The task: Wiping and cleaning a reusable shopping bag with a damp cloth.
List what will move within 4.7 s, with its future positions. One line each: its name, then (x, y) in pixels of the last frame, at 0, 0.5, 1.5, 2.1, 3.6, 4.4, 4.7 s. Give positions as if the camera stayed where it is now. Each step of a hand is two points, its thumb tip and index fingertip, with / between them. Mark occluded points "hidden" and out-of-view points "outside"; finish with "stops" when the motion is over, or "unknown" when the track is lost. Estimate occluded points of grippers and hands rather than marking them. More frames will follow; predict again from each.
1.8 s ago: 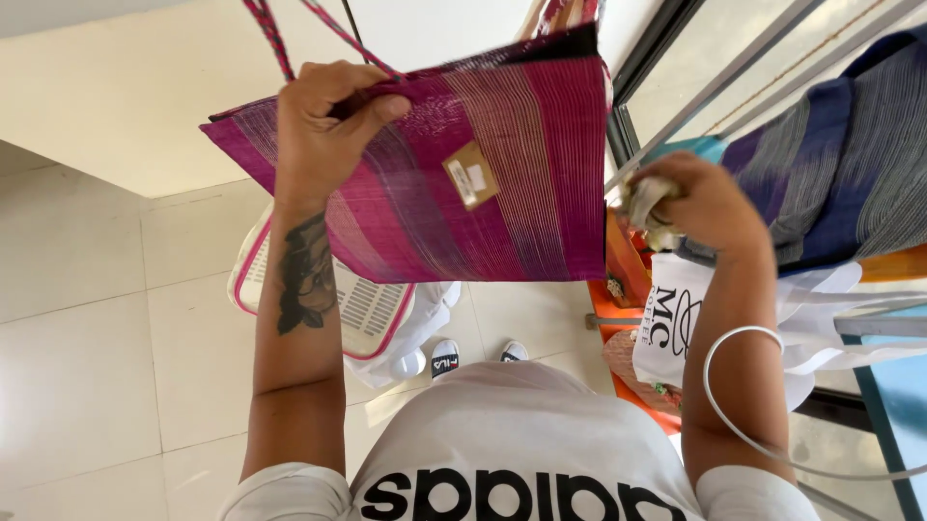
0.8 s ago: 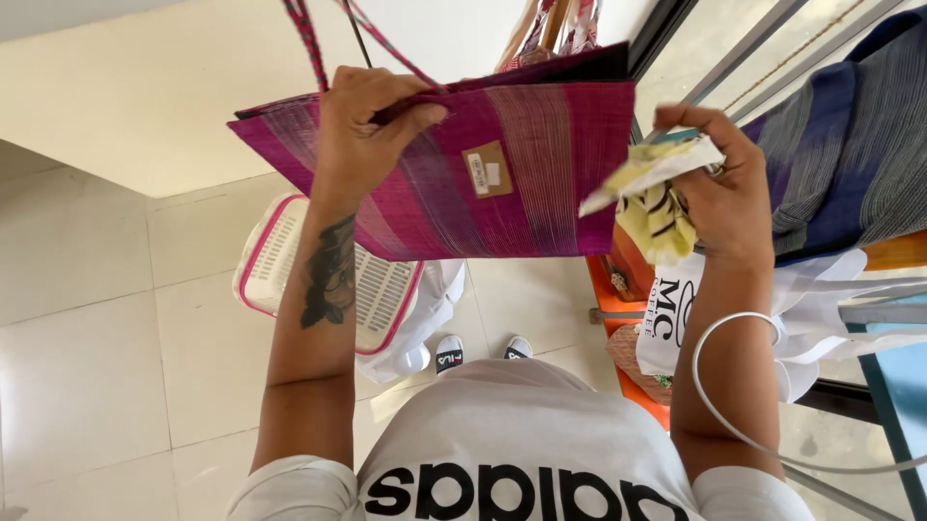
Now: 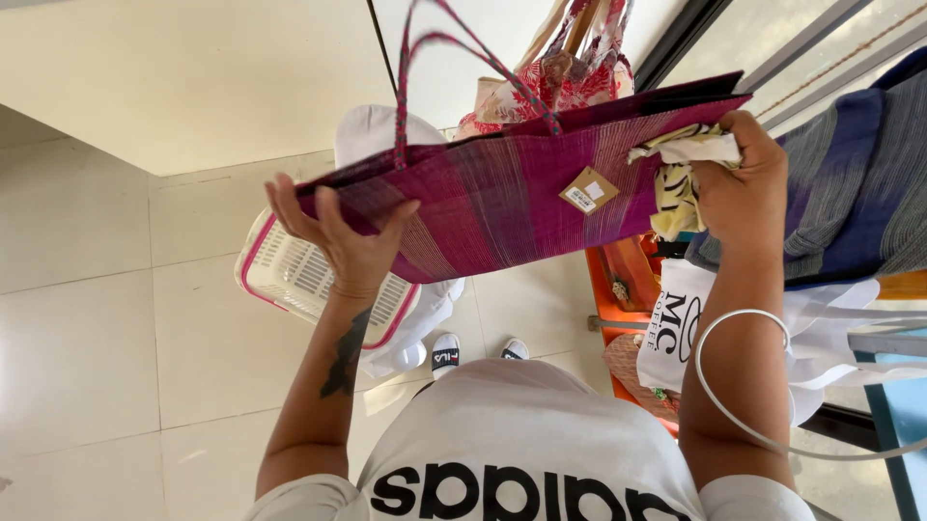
magenta striped woven tote bag: (514, 188) (527, 174) (539, 173) (549, 162) (549, 166) (532, 152) (529, 150)
yellow patterned cloth: (681, 174) (702, 157) (523, 131) (464, 249) (485, 247) (595, 227) (478, 276)
left hand: (424, 201)/(334, 188) (390, 183)/(392, 168) (431, 157)/(429, 182) (441, 156)/(436, 180) (436, 158)/(436, 181) (424, 143)/(423, 154) (417, 145)/(418, 147)
right hand: (699, 162)/(701, 129) (718, 135)/(728, 99) (515, 135)/(515, 100) (481, 253)/(471, 230) (502, 246)/(483, 215) (583, 233)/(606, 217) (489, 286)/(486, 258)

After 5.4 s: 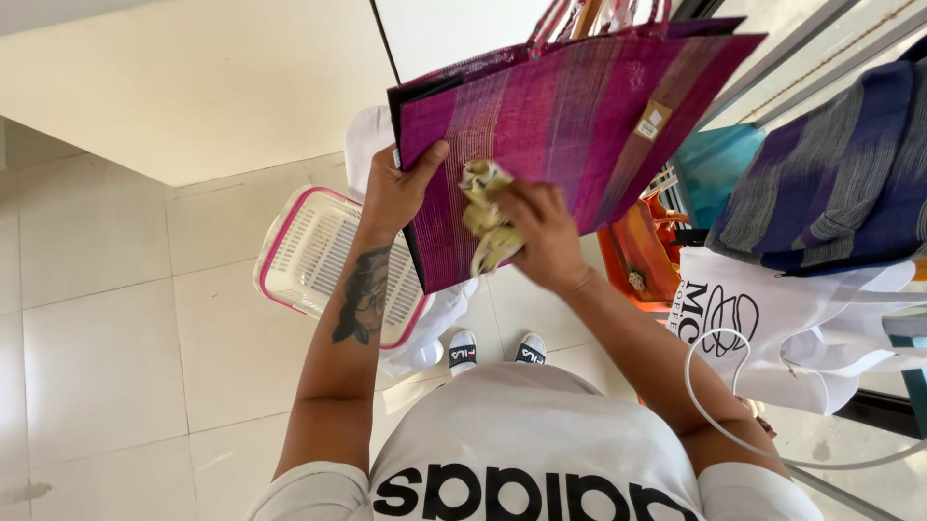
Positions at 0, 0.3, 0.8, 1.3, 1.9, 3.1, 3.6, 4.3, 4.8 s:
magenta striped woven tote bag: (545, 145) (567, 163) (562, 162) (556, 166) (540, 150) (533, 150) (542, 154) (532, 154) (494, 151)
yellow patterned cloth: (490, 214) (541, 133) (548, 151) (533, 113) (472, 180) (523, 143) (463, 129) (550, 120) (456, 148)
left hand: (448, 146)/(440, 171) (462, 158)/(459, 176) (465, 149)/(461, 172) (453, 150)/(456, 173) (444, 141)/(444, 167) (438, 144)/(438, 166) (445, 160)/(449, 165) (426, 147)/(431, 148) (385, 140)/(362, 93)
right hand: (507, 224)/(503, 192) (530, 165)/(562, 109) (535, 176)/(548, 134) (541, 125)/(554, 87) (485, 204)/(480, 179) (519, 165)/(535, 120) (490, 135)/(487, 98) (548, 127)/(545, 70) (486, 149)/(453, 94)

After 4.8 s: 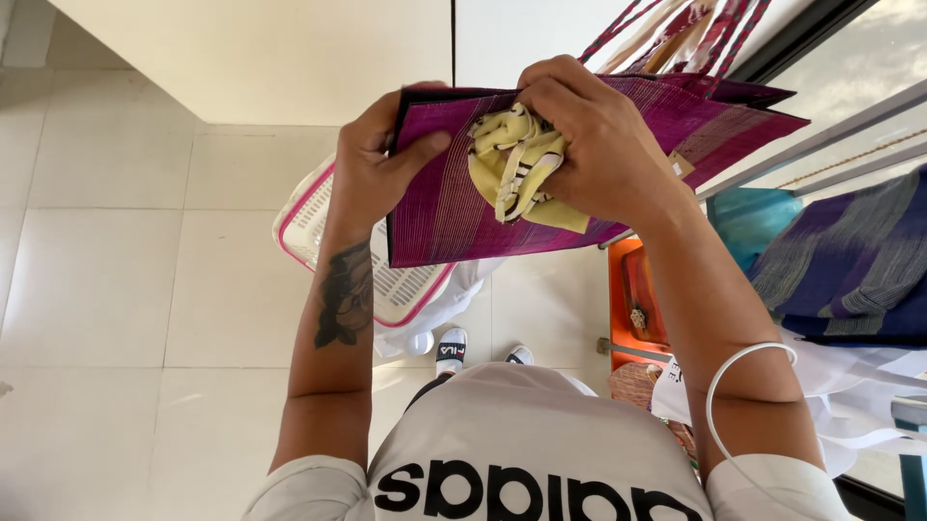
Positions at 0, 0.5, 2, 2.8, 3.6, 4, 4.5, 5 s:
magenta striped woven tote bag: (558, 174) (525, 152) (500, 106) (586, 146) (555, 134) (543, 129) (524, 127) (528, 126)
yellow patterned cloth: (519, 164) (706, 62) (638, 35) (614, 113) (690, 165) (494, 275) (557, 225) (623, 174)
left hand: (447, 141)/(434, 89) (415, 103)/(409, 74) (610, 224)/(558, 135) (470, 130)/(471, 120) (424, 119)/(425, 126) (422, 104)/(423, 111) (413, 93)/(413, 102) (422, 100)/(420, 107)
right hand: (547, 169)/(530, 109) (708, 56)/outside outside (630, 109)/(655, 78) (679, 168)/(697, 167) (531, 281)/(510, 266) (568, 213)/(570, 209) (646, 175)/(639, 166)

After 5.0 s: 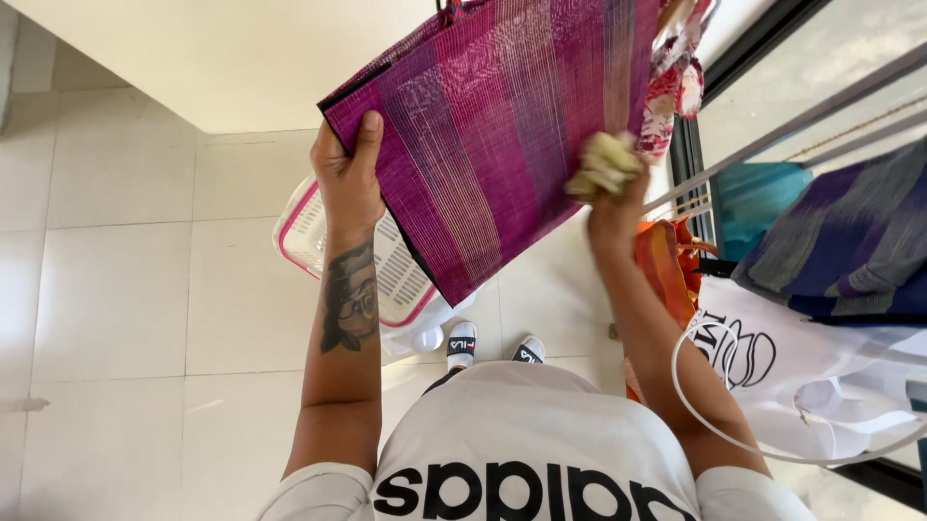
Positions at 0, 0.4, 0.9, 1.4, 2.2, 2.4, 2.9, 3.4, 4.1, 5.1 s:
magenta striped woven tote bag: (492, 130) (521, 128) (514, 125) (497, 130) (496, 134) (492, 136) (502, 136) (517, 134) (506, 133) (489, 157)
yellow patterned cloth: (604, 166) (571, 94) (619, 57) (547, 159) (633, 213) (600, 205) (501, 170) (456, 284) (566, 138) (693, 84)
left hand: (382, 115)/(380, 123) (404, 127)/(407, 130) (393, 132)/(397, 132) (382, 123)/(382, 133) (376, 111)/(374, 122) (377, 112)/(377, 119) (386, 119)/(387, 120) (399, 119)/(404, 114) (388, 122)/(388, 131) (319, 148)/(313, 138)
right hand: (627, 165)/(620, 156) (555, 120)/(585, 73) (607, 77)/(638, 31) (557, 178)/(562, 150) (633, 214)/(650, 205) (593, 203)/(608, 196) (493, 192)/(511, 145) (473, 289)/(443, 278) (587, 142)/(584, 123) (701, 75)/(706, 29)

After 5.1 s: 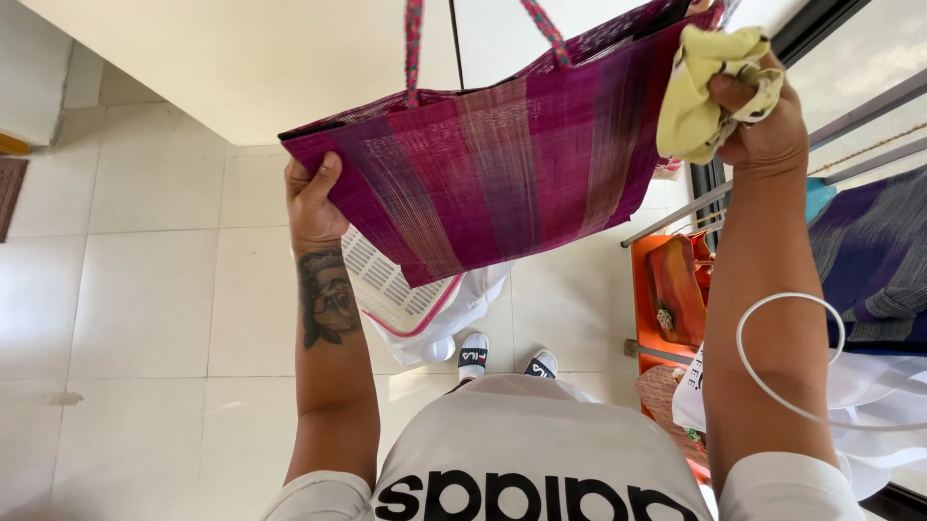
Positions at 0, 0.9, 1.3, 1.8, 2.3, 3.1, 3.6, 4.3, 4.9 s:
magenta striped woven tote bag: (500, 166) (468, 223) (475, 201) (460, 219) (445, 215) (465, 223) (468, 219) (483, 221) (519, 206)
yellow patterned cloth: (707, 90) (550, 146) (652, 196) (617, 201) (643, 231) (612, 155) (608, 209) (575, 187) (675, 162)
left hand: (332, 159)/(326, 149) (503, 135)/(516, 82) (486, 161)/(485, 114) (462, 177)/(466, 152) (451, 174)/(451, 148) (454, 184)/(454, 152) (485, 177)/(490, 149) (529, 165)/(527, 125) (461, 184)/(385, 88)
right hand: (716, 81)/(720, 35) (548, 154)/(550, 112) (659, 199)/(666, 177) (634, 209)/(615, 181) (652, 230)/(645, 203) (616, 172)/(613, 128) (624, 216)/(614, 178) (549, 184)/(579, 133) (663, 139)/(697, 108)

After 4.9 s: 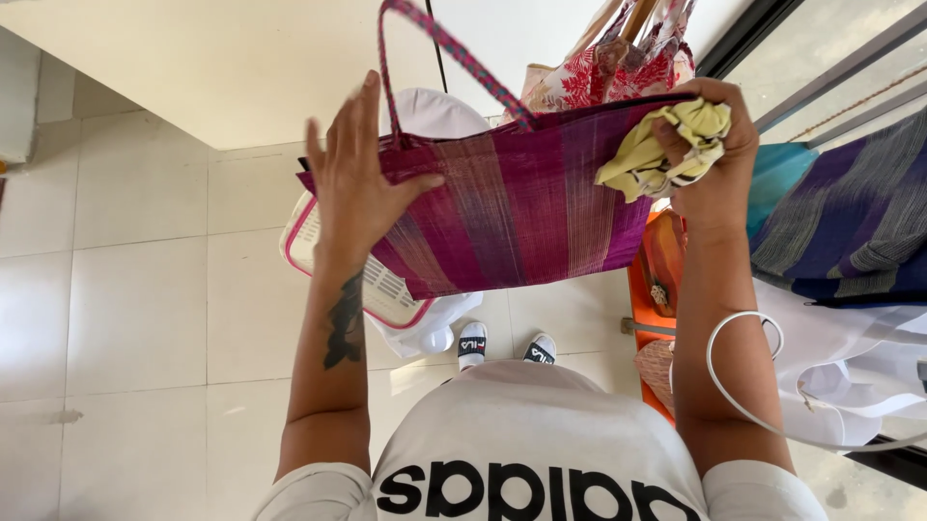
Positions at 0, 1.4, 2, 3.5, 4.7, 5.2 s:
magenta striped woven tote bag: (507, 200) (517, 208) (544, 221) (618, 242) (642, 138) (647, 111)
yellow patterned cloth: (663, 148) (507, 228) (578, 224) (792, 270) hidden hidden
left hand: (449, 179)/(365, 85) (425, 185)/(418, 177) (470, 196)/(465, 192) (515, 149)/(528, 97) (514, 58)/(518, 47) (526, 28)/(526, 16)
right hand: (650, 125)/(683, 92) (495, 258)/(487, 235) (612, 211)/(585, 192) (779, 358)/(796, 329) unknown

